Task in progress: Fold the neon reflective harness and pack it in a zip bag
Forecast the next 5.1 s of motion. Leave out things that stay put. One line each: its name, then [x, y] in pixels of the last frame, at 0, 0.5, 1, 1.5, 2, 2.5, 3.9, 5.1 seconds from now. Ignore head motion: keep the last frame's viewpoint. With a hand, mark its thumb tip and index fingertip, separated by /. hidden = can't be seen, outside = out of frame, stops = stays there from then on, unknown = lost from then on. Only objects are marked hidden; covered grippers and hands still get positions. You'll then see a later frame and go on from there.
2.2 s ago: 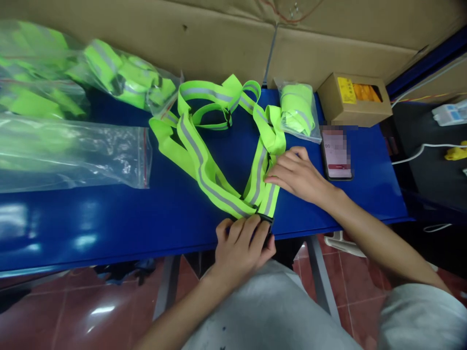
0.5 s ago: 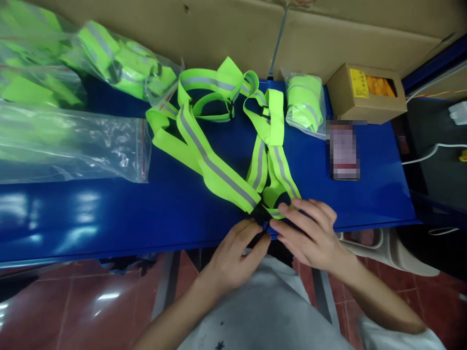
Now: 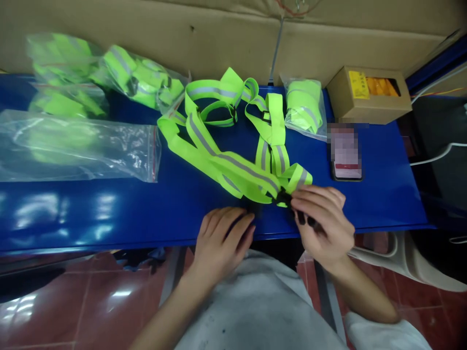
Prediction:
neon green reflective harness: [237, 146] [238, 143] [235, 142] [230, 136] stops
left hand: [251, 227]/[254, 218] [253, 216]/[251, 202] [273, 193]/[259, 185] [267, 203]/[264, 174] [268, 210]/[267, 177] [270, 216]/[267, 188] [266, 204]/[267, 180] [262, 201]/[259, 171]
right hand: [298, 211]/[287, 203] [290, 204]/[258, 194] [277, 173]/[266, 169] [276, 173]/[265, 174] [275, 180]/[267, 184] [274, 194]/[269, 197] [270, 203]/[253, 167] [274, 201]/[260, 170]

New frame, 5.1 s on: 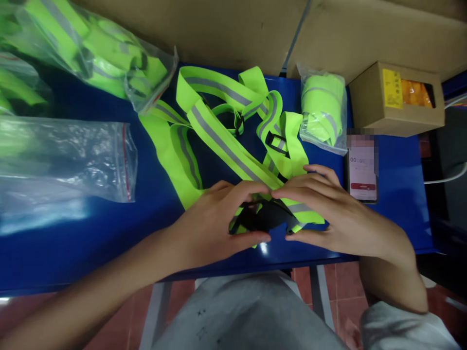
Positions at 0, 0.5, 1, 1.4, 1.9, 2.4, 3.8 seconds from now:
neon green reflective harness: [233, 151] [232, 150] [233, 161] [227, 164] [226, 162] stops
left hand: [271, 238]/[268, 197] [267, 238]/[266, 205] [263, 242]/[245, 236] [262, 236]/[248, 234] [268, 232]/[262, 211] [263, 222]/[265, 207] unknown
right hand: [285, 236]/[270, 198] [284, 235]/[268, 199] [298, 224]/[278, 216] [292, 236]/[275, 213] [286, 207]/[277, 199] [286, 205]/[282, 196] [284, 240]/[269, 182]

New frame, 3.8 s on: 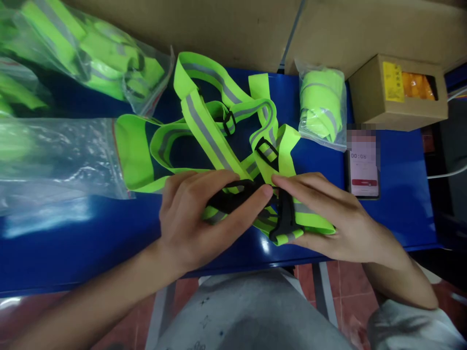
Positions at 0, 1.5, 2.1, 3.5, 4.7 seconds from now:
neon green reflective harness: [226, 157] [245, 143] [235, 144] [228, 150] [231, 199]
right hand: [284, 237]/[268, 179] [330, 204]/[321, 205] [318, 208]/[301, 208] [327, 185]/[299, 154] [240, 178]/[229, 154]

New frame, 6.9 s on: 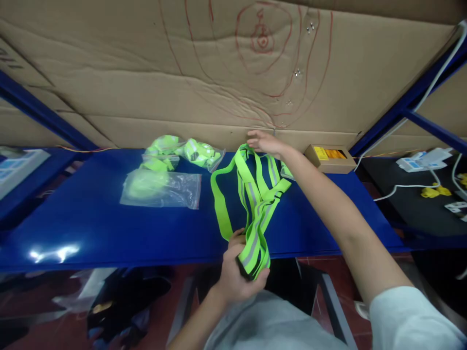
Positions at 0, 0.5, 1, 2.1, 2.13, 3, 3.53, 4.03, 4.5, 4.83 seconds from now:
left hand: [265, 268]/[251, 249] [277, 259]/[278, 243] [286, 265]/[292, 249] [246, 163]/[243, 144] [246, 163]/[243, 144] [240, 208]/[228, 190] [234, 198]/[233, 185] [255, 228]/[253, 225] [250, 228]/[256, 224] [274, 249]/[277, 226]
right hand: [254, 146]/[247, 138] [256, 163]/[265, 159] unknown

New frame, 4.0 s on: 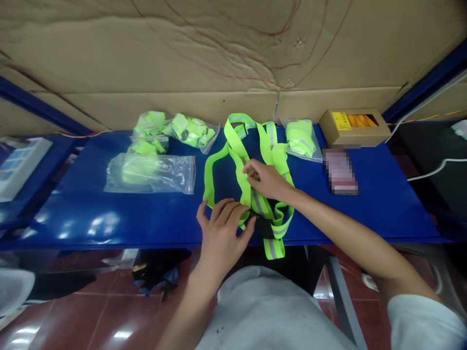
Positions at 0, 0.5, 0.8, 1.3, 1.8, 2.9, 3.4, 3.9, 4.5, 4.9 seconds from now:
left hand: [251, 216]/[250, 213] [246, 216]/[252, 211] [272, 239]/[277, 215] [246, 236]/[265, 231] [249, 237]/[263, 236] [272, 242]/[274, 223] [277, 249]/[277, 234] [283, 259]/[284, 240] [279, 255]/[283, 228] [278, 257]/[285, 227]
right hand: [250, 177]/[244, 173] [249, 165]/[244, 163] [298, 173]/[300, 181] [295, 166]/[300, 178] [265, 180]/[281, 193] [257, 140]/[258, 148] [240, 129]/[248, 124] [245, 107]/[241, 106] [239, 130]/[248, 125] [256, 112]/[254, 114]

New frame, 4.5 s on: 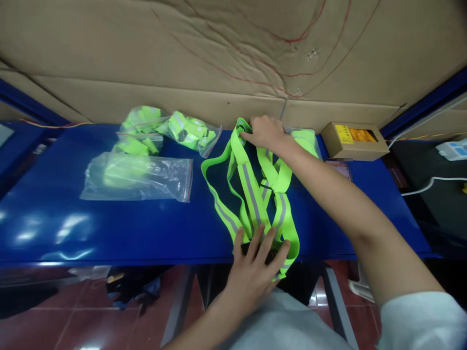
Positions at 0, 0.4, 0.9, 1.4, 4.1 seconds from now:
left hand: [280, 271]/[287, 242] [279, 272]/[289, 241] [279, 243]/[282, 227] [218, 152]/[219, 144] unknown
right hand: [242, 135]/[251, 130] [261, 118]/[258, 120] [255, 122]/[252, 123] [235, 126]/[247, 130] [260, 117]/[253, 116]

